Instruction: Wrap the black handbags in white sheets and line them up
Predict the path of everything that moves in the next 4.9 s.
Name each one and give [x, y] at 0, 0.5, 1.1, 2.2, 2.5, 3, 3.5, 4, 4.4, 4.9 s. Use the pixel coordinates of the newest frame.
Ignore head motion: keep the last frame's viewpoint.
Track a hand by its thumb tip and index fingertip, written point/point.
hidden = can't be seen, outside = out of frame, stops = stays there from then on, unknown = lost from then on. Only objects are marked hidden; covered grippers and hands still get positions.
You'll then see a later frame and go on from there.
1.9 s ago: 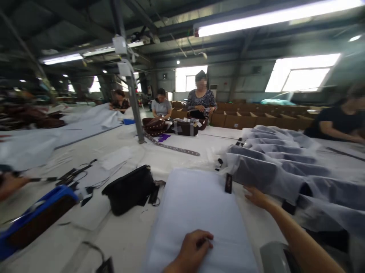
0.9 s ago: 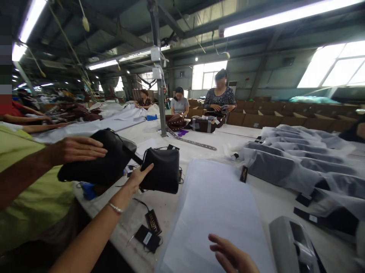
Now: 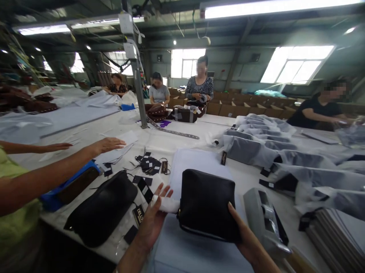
black leather handbag: [208, 205] [206, 193] [208, 192] [205, 192] stops
white wrapping sheet: [200, 246] [200, 246] [200, 246] [200, 246] [206, 226] [210, 237] [208, 233] [209, 221] stops
stack of white sheets: [200, 254] [200, 254] [200, 254] [200, 254] [202, 247] [204, 262] [205, 247] [205, 237] [205, 240] [204, 236]
left hand: [160, 196]/[163, 184] [165, 188]/[157, 181] [202, 213]/[204, 193] outside/[199, 251] [175, 262]/[191, 251] [167, 266]/[191, 260] [184, 244]/[185, 236] [188, 232]/[190, 227] [185, 234]/[189, 227] [185, 234]/[189, 228]
right hand: [228, 204]/[217, 205] [224, 190]/[218, 190] [288, 243]/[293, 229] outside/[228, 265] outside/[227, 266] outside/[232, 272] outside/[243, 259] outside/[221, 265] outside/[213, 267] [232, 268]/[218, 253]

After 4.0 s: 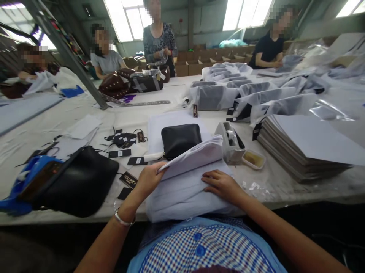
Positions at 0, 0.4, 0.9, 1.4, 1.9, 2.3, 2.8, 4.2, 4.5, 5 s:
black leather handbag: [181, 140] [181, 140] [181, 140] [181, 140] [181, 140] [181, 140] [186, 156] [190, 159] [186, 154] [187, 155]
white wrapping sheet: [185, 155] [188, 157] [187, 157] [189, 174] [191, 180] stops
stack of white sheets: [188, 171] [189, 173] [188, 171] [194, 187] [194, 193] stops
left hand: [168, 167]/[171, 166] [166, 170]/[170, 166] [166, 170]/[170, 166] [159, 194]/[174, 182] [174, 229]/[184, 221] [170, 201]/[177, 195] [175, 164]/[170, 150] [140, 162]/[152, 152] [176, 159]/[169, 139] [178, 163]/[174, 144]
right hand: [206, 188]/[201, 179] [207, 187]/[196, 183] [209, 177]/[198, 175] [219, 198]/[205, 194] [223, 233]/[211, 221] [232, 192]/[224, 187] [252, 153]/[251, 149] [197, 153]/[202, 138] [197, 135]/[199, 124] [183, 124]/[183, 118]

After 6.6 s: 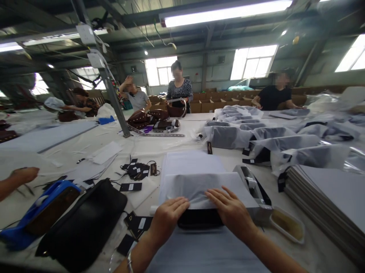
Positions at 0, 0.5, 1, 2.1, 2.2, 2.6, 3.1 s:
white wrapping sheet: [202, 190] [204, 196] [206, 198] [205, 198] [205, 198] [203, 203] [203, 200]
left hand: [182, 208]/[190, 204] [202, 217]/[203, 199] [198, 228]/[203, 210] [200, 227]/[203, 209] [201, 227]/[202, 209] [201, 235]/[204, 208] [191, 205]/[196, 202]
right hand: [220, 202]/[205, 194] [220, 215]/[208, 207] [230, 260]/[225, 245] outside [227, 269]/outside [218, 211]/[218, 214] [221, 215]/[212, 196]

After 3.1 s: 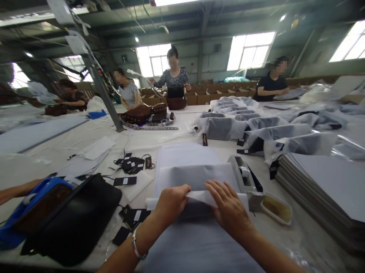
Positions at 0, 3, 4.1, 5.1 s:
left hand: [186, 196]/[190, 193] [196, 195]/[200, 183] stops

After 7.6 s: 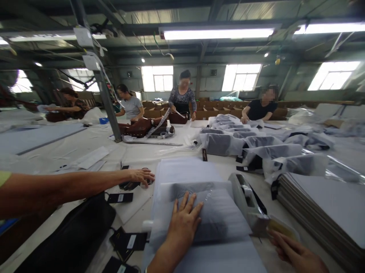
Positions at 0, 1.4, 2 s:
strip of clear tape: [266, 228] [183, 196] [193, 194]
left hand: [196, 217]/[202, 204] [178, 204]/[179, 187] [193, 203]/[191, 188]
right hand: [276, 236]/[271, 238] [185, 200]/[186, 186] [209, 232]/[202, 202]

